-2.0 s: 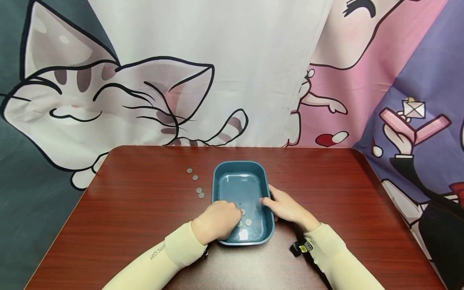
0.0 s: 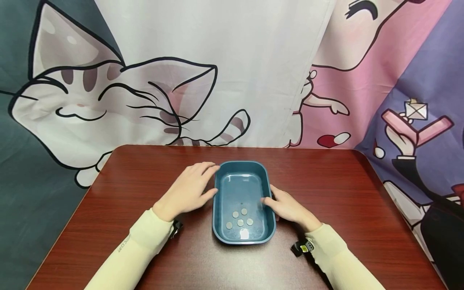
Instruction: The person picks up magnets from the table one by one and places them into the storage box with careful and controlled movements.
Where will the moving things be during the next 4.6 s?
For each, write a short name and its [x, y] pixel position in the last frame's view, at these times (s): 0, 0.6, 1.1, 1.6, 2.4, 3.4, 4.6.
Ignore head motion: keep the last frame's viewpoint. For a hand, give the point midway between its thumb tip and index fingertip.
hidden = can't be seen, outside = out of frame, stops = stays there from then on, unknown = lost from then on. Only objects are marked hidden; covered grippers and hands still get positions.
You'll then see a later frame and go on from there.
left hand: [217, 179] [198, 171] [191, 172] [186, 173] [195, 175] [239, 191] [241, 200]

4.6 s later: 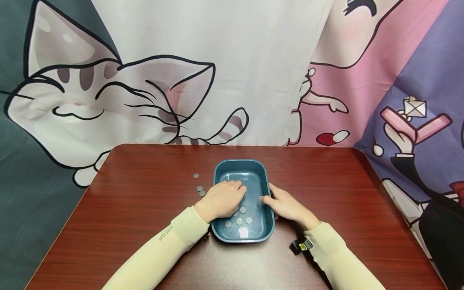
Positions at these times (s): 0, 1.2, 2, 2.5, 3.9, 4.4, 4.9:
left hand: [239, 199] [240, 196] [228, 180] [210, 171] [196, 177] [193, 178] [193, 181]

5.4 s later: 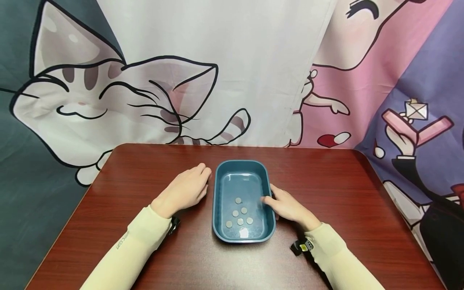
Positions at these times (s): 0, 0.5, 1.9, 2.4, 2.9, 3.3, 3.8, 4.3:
left hand: [205, 182] [223, 192] [234, 201] [234, 202] [234, 196] [224, 191] [212, 188] [205, 187]

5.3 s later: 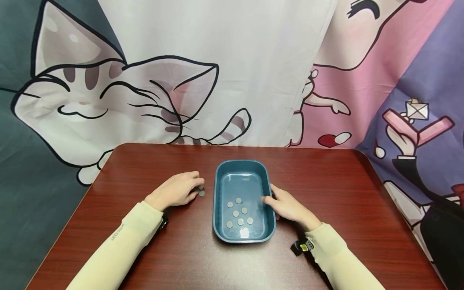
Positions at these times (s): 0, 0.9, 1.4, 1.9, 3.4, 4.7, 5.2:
left hand: [197, 192] [178, 194] [177, 196] [192, 193] [236, 193] stops

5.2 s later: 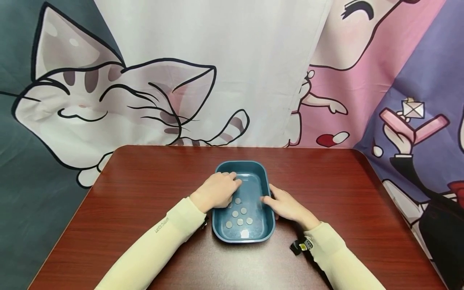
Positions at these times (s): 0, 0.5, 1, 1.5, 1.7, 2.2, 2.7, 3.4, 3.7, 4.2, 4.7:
left hand: [235, 191] [229, 194] [223, 198] [207, 200] [204, 200] [195, 199] [188, 203] [186, 204] [188, 206] [194, 207] [205, 206]

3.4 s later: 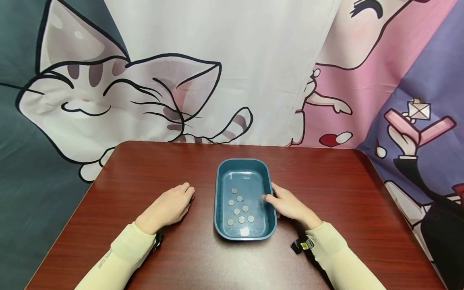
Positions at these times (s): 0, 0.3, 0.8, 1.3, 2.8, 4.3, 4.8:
left hand: [188, 200] [190, 203] [196, 204] [208, 203] [233, 210] [234, 202] [226, 198]

